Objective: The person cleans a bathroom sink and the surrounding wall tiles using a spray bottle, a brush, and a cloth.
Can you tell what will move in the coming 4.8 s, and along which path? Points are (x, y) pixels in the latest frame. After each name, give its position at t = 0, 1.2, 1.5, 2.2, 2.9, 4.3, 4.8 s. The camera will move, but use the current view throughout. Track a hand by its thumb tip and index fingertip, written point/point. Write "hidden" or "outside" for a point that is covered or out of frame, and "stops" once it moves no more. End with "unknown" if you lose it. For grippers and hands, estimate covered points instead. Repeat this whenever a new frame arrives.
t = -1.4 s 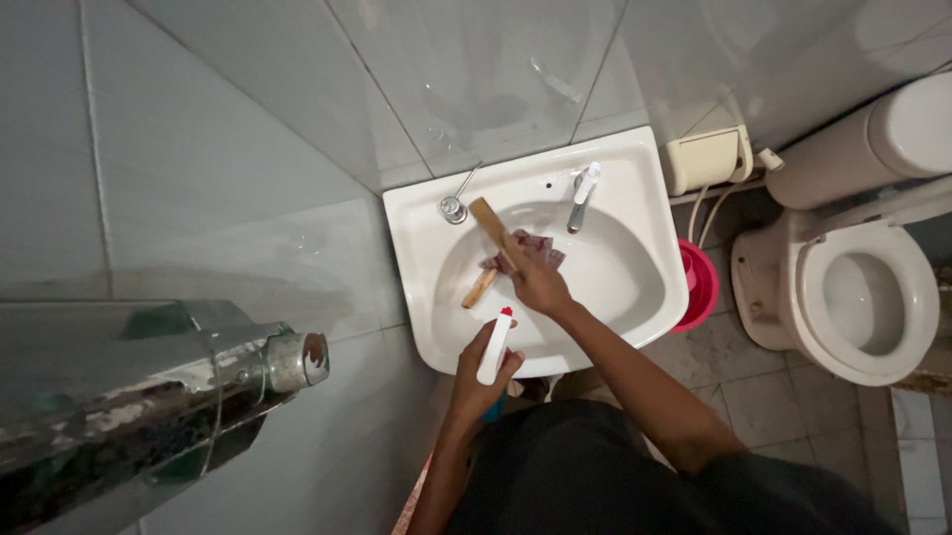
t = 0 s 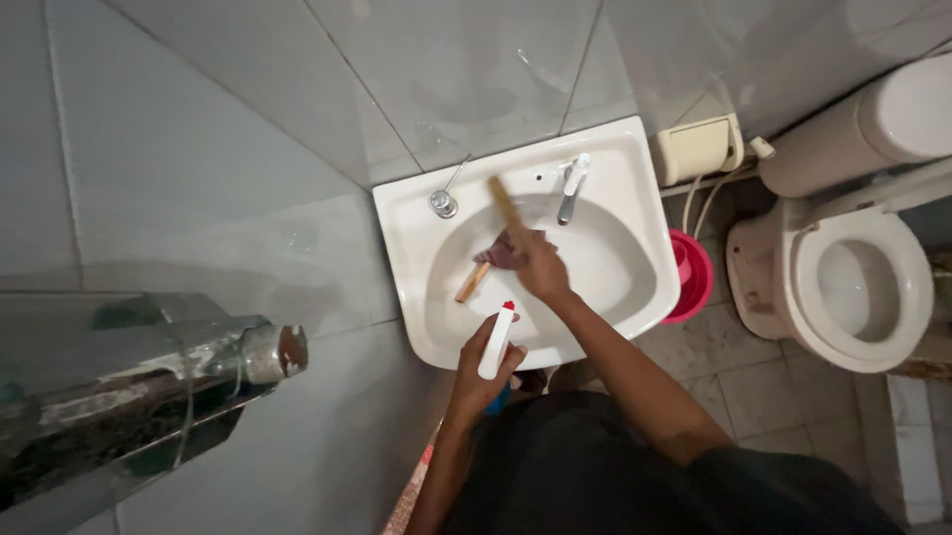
wooden scrub brush: (512, 220) (527, 213) (498, 222) (525, 215) (540, 216) (515, 218) (543, 248)
spray bottle with white head and red nozzle: (497, 342) (495, 343) (499, 342) (506, 343) (506, 337) (508, 333) (517, 334)
left hand: (522, 350)/(515, 319) (521, 349)/(514, 318) (524, 351)/(517, 320) (531, 351)/(525, 320) (530, 345)/(523, 314) (533, 338)/(525, 306) (543, 338)/(535, 306)
right hand: (521, 252)/(523, 218) (533, 254)/(532, 221) (517, 252)/(514, 220) (524, 253)/(522, 218) (540, 256)/(543, 212) (531, 252)/(532, 210) (554, 282)/(551, 243)

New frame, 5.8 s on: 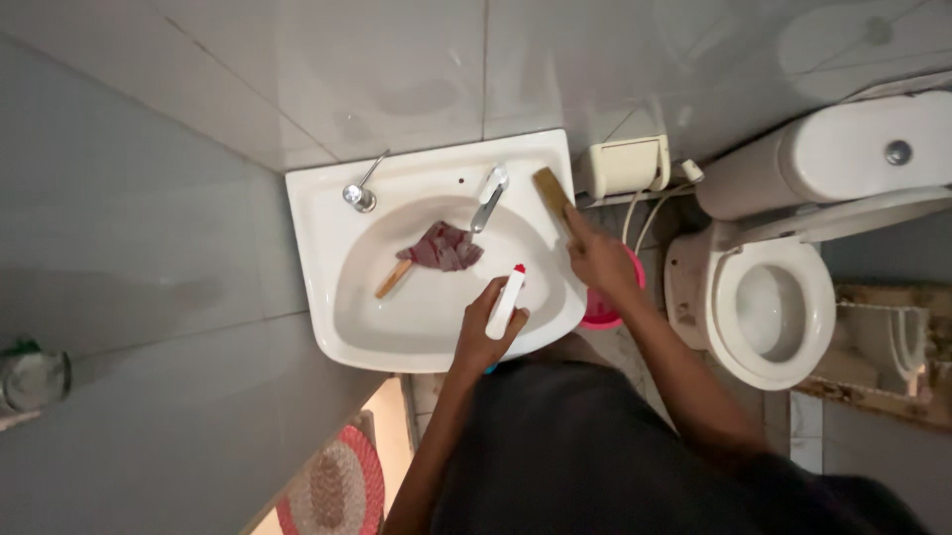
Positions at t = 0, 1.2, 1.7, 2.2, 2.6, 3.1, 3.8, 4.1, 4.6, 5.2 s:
wooden scrub brush: (564, 213) (563, 237) (561, 224) (547, 212) (557, 215) (553, 156) (519, 155) (585, 150) (584, 150) (594, 146)
spray bottle with white head and red nozzle: (506, 303) (493, 304) (495, 307) (495, 308) (492, 307) (482, 308) (481, 297) stops
left hand: (525, 312)/(515, 281) (513, 309)/(498, 278) (514, 314)/(500, 283) (513, 314)/(499, 283) (512, 314)/(495, 282) (503, 312)/(488, 281) (503, 301)/(488, 270) stops
right hand: (570, 249)/(570, 207) (575, 272)/(563, 226) (569, 264)/(561, 219) (554, 252)/(549, 208) (567, 257)/(556, 212) (589, 177)/(547, 151) (550, 175)/(509, 152) (606, 171)/(568, 145) (599, 167)/(565, 145) (615, 165)/(578, 140)

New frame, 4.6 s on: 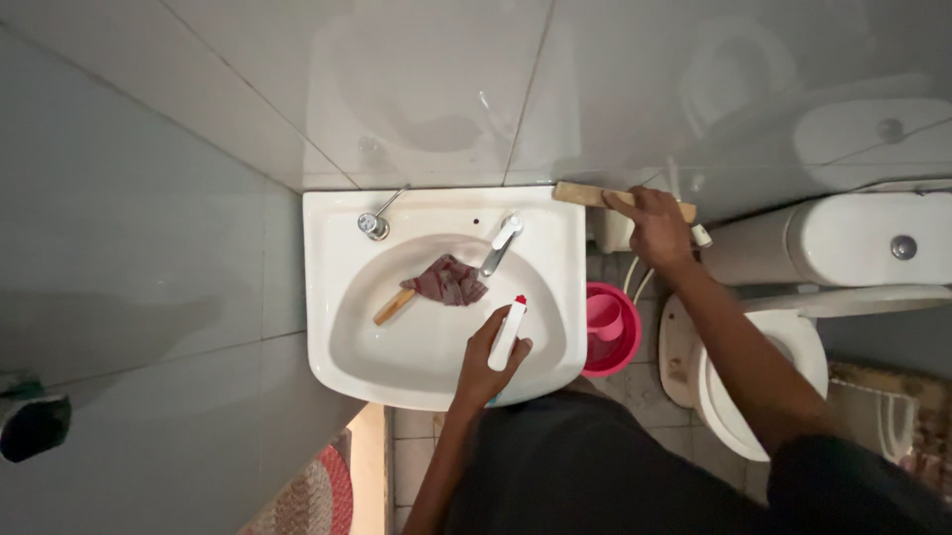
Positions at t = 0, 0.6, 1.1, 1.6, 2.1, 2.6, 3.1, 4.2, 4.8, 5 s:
wooden scrub brush: (616, 201) (625, 197) (593, 211) (558, 265) (541, 276) (528, 269) (526, 260) (498, 244) (573, 253) (596, 297)
spray bottle with white head and red nozzle: (507, 334) (505, 333) (508, 340) (506, 343) (508, 350) (484, 342) (482, 346) (492, 347) (506, 342) (522, 342)
left hand: (528, 342)/(517, 310) (524, 341)/(511, 310) (528, 347)/(516, 314) (527, 350)/(514, 316) (528, 358)/(515, 323) (508, 344)/(495, 320) (506, 349)/(488, 320) (513, 353)/(497, 322) (527, 349)/(512, 317) (539, 350)/(527, 317)
right hand: (629, 218)/(599, 193) (643, 218)/(610, 190) (621, 237)/(594, 208) (565, 295)/(560, 253) (554, 297)/(535, 264) (542, 295)/(535, 264) (539, 290)/(534, 259) (514, 279)/(511, 249) (588, 292)/(591, 269) (611, 328)/(610, 295)

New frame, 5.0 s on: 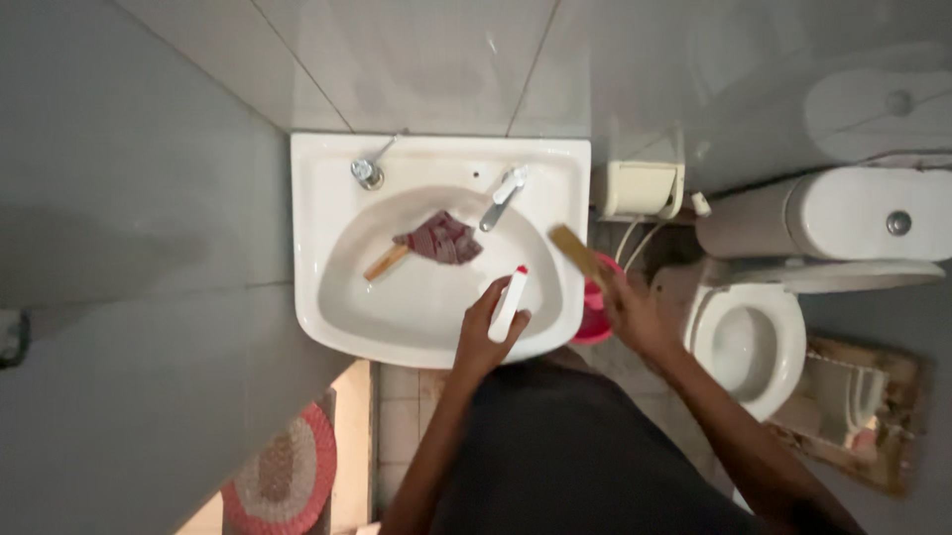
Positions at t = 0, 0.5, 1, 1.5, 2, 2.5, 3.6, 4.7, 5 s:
wooden scrub brush: (588, 262) (597, 260) (593, 233) (584, 227) (576, 217) (571, 207) (593, 245) (566, 208) (575, 250)
spray bottle with white head and red nozzle: (509, 305) (533, 303) (535, 305) (490, 298) (453, 279) (458, 256) (468, 280) stops
left hand: (527, 313)/(515, 279) (547, 315)/(540, 279) (545, 316)/(539, 281) (511, 298)/(491, 265) (478, 275)/(451, 255) (477, 269)/(455, 246) (464, 257)/(453, 218) (464, 264)/(466, 222) (464, 267)/(468, 223)
right hand: (601, 294)/(602, 260) (611, 298)/(613, 267) (601, 271)/(611, 241) (592, 263)/(597, 232) (582, 257)/(591, 227) (578, 249)/(586, 223) (600, 277)/(597, 245) (562, 244)/(574, 218) (570, 285)/(582, 259)

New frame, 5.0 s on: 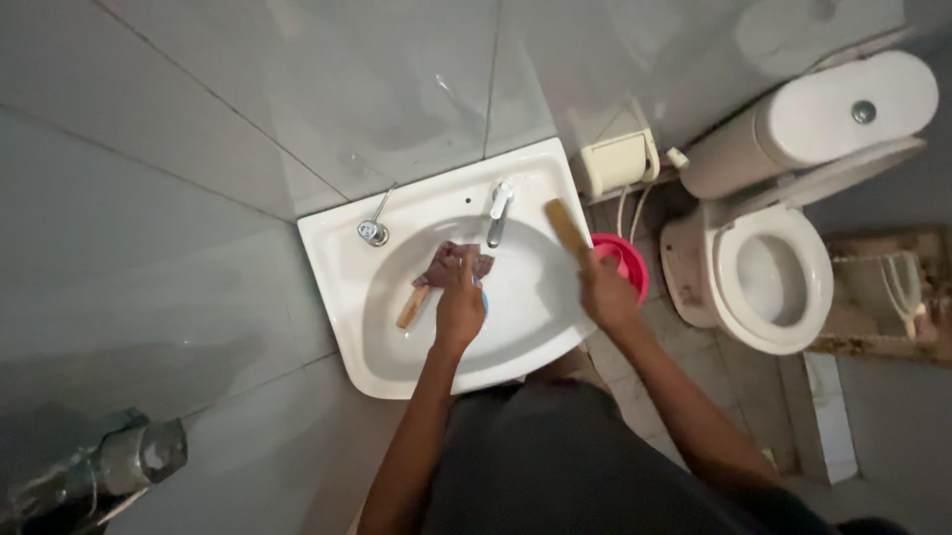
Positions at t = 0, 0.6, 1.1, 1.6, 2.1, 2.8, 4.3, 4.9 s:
wooden scrub brush: (574, 242) (587, 260) (578, 220) (532, 189) (565, 237) (540, 225) (575, 250) (551, 242)
right hand: (580, 275)/(584, 248) (600, 291)/(599, 258) (592, 251)/(588, 220) (546, 224)/(543, 194) (576, 261)/(575, 236) (533, 264)/(548, 237) (574, 282)/(584, 253) (558, 276)/(560, 243)

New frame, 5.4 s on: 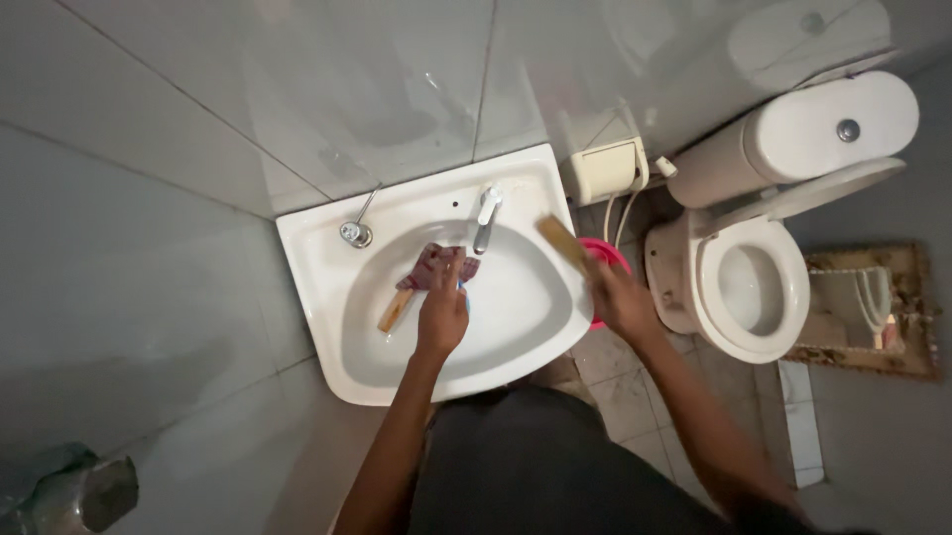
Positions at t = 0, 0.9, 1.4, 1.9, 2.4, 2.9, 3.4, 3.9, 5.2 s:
wooden scrub brush: (576, 253) (597, 214) (554, 169) (562, 155) (570, 162) (584, 182) (574, 217) (550, 232) (582, 234)
spray bottle with white head and red nozzle: (463, 296) (480, 267) stops
left hand: (461, 292)/(460, 250) (487, 270)/(469, 242) (501, 274)/(477, 245) (496, 273)/(474, 246) stops
right hand: (592, 280)/(588, 251) (626, 230)/(614, 206) (585, 182)/(563, 165) (592, 166)/(566, 151) (602, 181)/(579, 164) (622, 211)/(594, 190) (591, 253)/(582, 228) (573, 266)/(564, 236) (607, 267)/(598, 237)

